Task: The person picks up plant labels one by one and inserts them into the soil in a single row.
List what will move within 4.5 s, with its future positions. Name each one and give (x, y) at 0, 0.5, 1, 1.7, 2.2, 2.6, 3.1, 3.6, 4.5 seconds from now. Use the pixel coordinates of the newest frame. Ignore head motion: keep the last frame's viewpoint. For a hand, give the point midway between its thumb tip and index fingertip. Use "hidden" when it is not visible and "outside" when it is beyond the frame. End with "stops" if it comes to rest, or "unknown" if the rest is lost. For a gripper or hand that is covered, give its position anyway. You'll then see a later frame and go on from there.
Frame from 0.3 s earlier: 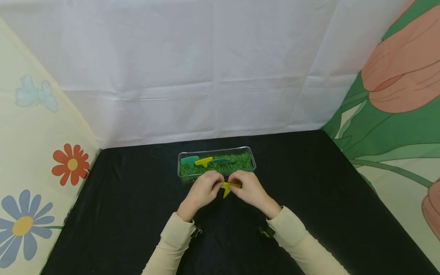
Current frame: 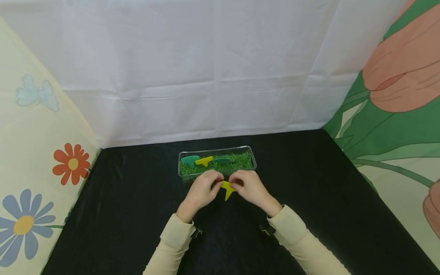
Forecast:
yellow T-shaped plant label: (229, 189) (243, 176) (246, 158) (240, 153) (237, 152) (236, 154) (235, 157) stops
left hand: (231, 182) (199, 177) (176, 176) (172, 178) (174, 179) (175, 179) (178, 180) stops
right hand: (238, 184) (253, 173) (257, 154) (250, 149) (247, 149) (246, 151) (244, 154) stops

